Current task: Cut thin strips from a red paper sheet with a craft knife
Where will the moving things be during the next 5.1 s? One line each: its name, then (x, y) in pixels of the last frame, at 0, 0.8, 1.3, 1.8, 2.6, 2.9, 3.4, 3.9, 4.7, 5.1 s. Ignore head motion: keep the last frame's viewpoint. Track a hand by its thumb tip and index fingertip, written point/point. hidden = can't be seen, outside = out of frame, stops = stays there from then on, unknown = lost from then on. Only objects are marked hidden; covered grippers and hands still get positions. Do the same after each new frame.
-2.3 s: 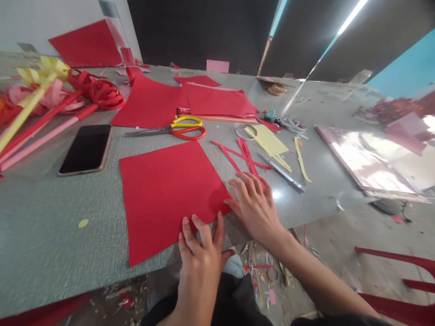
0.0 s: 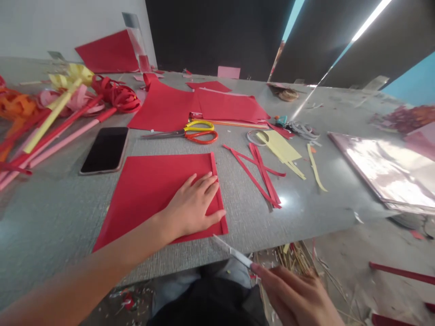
silver craft knife: (243, 259) (252, 264) (251, 257) (243, 233) (233, 197) (230, 185) (235, 162) (291, 177) (287, 181) (287, 181)
thin red paper strip: hidden hidden hidden hidden hidden hidden (220, 194) (220, 194) (240, 177) (248, 180)
left hand: (224, 211)/(219, 186) (227, 223)/(221, 184) (226, 224)/(220, 184) (227, 225)/(220, 185) (227, 225)/(220, 185) (227, 226)/(220, 185) (227, 226)/(221, 186) (227, 224)/(219, 183) (220, 208)/(218, 185) (222, 207)/(220, 186)
right hand: (275, 283)/(251, 264) (277, 295)/(264, 269) (275, 288)/(252, 259) (262, 258)/(247, 239) (242, 205)/(233, 195) (236, 190)/(229, 182) (241, 170)/(237, 161) (295, 183)/(293, 182) (247, 203)/(240, 201) (266, 191)/(263, 190)

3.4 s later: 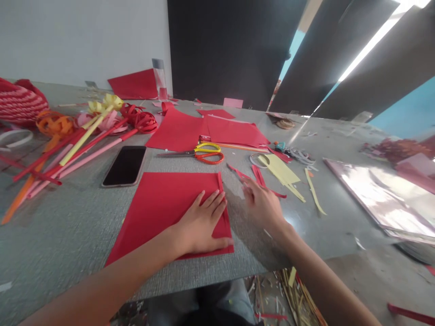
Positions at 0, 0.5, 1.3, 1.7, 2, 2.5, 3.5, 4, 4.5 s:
red paper sheet: (175, 212) (176, 212) (176, 211) (178, 210) (179, 209) (200, 223) (197, 211) stops
silver craft knife: (241, 181) (294, 199) (291, 204) stops
thin red paper strip: (225, 210) (225, 210) (247, 196) (253, 198) stops
left hand: (235, 244)/(228, 203) (235, 242)/(227, 200) (228, 225)/(226, 203) (229, 224)/(227, 203) (233, 235)/(228, 211) (195, 293)/(205, 288) (168, 265)/(165, 274) (168, 263)/(161, 276) (163, 269)/(154, 282)
right hand: (247, 190)/(243, 181) (298, 205)/(296, 203) (253, 221)/(246, 219) (271, 211)/(268, 209) (308, 213)/(310, 204) (226, 306)/(217, 284) (221, 246)/(231, 249) (219, 247)/(234, 248) (220, 251)/(236, 249)

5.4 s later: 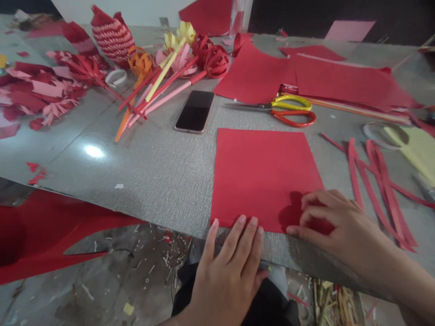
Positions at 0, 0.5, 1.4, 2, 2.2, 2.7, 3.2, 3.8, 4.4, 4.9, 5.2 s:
red paper sheet: (265, 177) (265, 177) (261, 173) (260, 175) (260, 175) (258, 174) (258, 175) (257, 174) (257, 175) (239, 209) (238, 212)
left hand: (266, 267)/(265, 233) (228, 260)/(224, 225) (270, 257)/(266, 226) (283, 260)/(276, 225) (296, 267)/(279, 225) (292, 265)/(288, 229) (315, 269)/(303, 229) (300, 252)/(305, 230) (300, 254)/(307, 227) (360, 318)/(346, 269) (294, 181)/(301, 163)
right hand: (287, 227)/(303, 231) (285, 225)/(303, 231) (287, 219)/(308, 229) (285, 223)/(307, 227) (299, 223)/(315, 229) (301, 216)/(317, 226) (317, 217)/(329, 227) (313, 216)/(326, 208) (367, 221)/(363, 210) (324, 213)/(309, 196) (307, 191)/(295, 172)

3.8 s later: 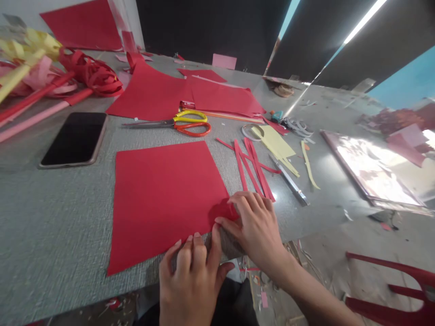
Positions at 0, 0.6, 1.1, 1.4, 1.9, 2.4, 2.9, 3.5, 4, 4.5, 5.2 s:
red paper sheet: (167, 197) (167, 198) (144, 248) (154, 247) (153, 198) (151, 195) (146, 189) (144, 189) hidden hidden (147, 189)
silver craft knife: (290, 180) (290, 180) (290, 180) (290, 180) (290, 180) (290, 182) (296, 190) (227, 245) (232, 244) (233, 248) (227, 232)
left hand: (218, 255)/(217, 232) (217, 257)/(216, 230) (245, 293)/(240, 254) (199, 194)/(204, 174) (207, 183)/(203, 157) (208, 190)/(200, 153) (206, 191)/(202, 167) (210, 204)/(203, 165) unknown
right hand: (218, 218)/(227, 206) (246, 207)/(243, 200) (225, 212)/(215, 201) (213, 196)/(203, 183) (208, 203)/(209, 189) (283, 188)/(284, 181) (294, 195)/(292, 186) (251, 272)/(229, 249) (257, 274)/(235, 249) (257, 280)/(234, 251) (250, 258)/(229, 237)

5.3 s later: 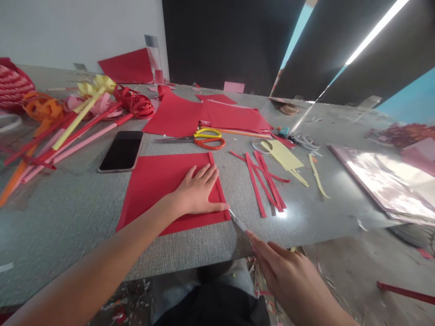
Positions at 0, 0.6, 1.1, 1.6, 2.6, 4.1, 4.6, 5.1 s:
silver craft knife: (243, 227) (233, 208) (229, 198) (225, 188) (218, 165) (257, 151) (265, 155) (265, 155)
thin red paper strip: hidden hidden hidden hidden (222, 189) (222, 189) (224, 186) (257, 186)
left hand: (229, 208)/(219, 171) (230, 209)/(219, 173) (228, 206)/(218, 171) (227, 207)/(218, 171) (227, 206)/(219, 174) (228, 197)/(219, 169) (220, 191)/(209, 167) (218, 199)/(216, 173)
right hand: (265, 251)/(246, 234) (249, 223)/(239, 211) (241, 209)/(232, 196) (237, 199)/(229, 186) (225, 173)/(222, 168) (266, 154)/(263, 154) (221, 176)/(217, 171) (256, 169)/(252, 171)

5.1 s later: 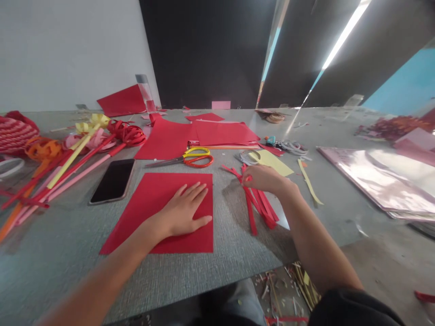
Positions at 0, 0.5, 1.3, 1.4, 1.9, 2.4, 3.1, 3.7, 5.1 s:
red paper sheet: (168, 209) (173, 208) (172, 211) (173, 213) (177, 217) (180, 211) (178, 230) (180, 236) (179, 206)
left hand: (209, 219)/(207, 192) (211, 225)/(212, 207) (203, 259)/(208, 238) (193, 276)/(196, 247) (184, 293)/(188, 254) (185, 283)/(189, 245) (159, 292)/(172, 279) (162, 319)/(176, 306) (156, 253)/(159, 261)
right hand: (245, 183)/(243, 185) (229, 163)/(229, 180) (210, 190)/(234, 210) (206, 197)/(232, 215) (201, 208)/(231, 219) (200, 209)/(227, 224) (197, 227)/(218, 241) (196, 229)/(219, 241) (205, 238)/(208, 234)

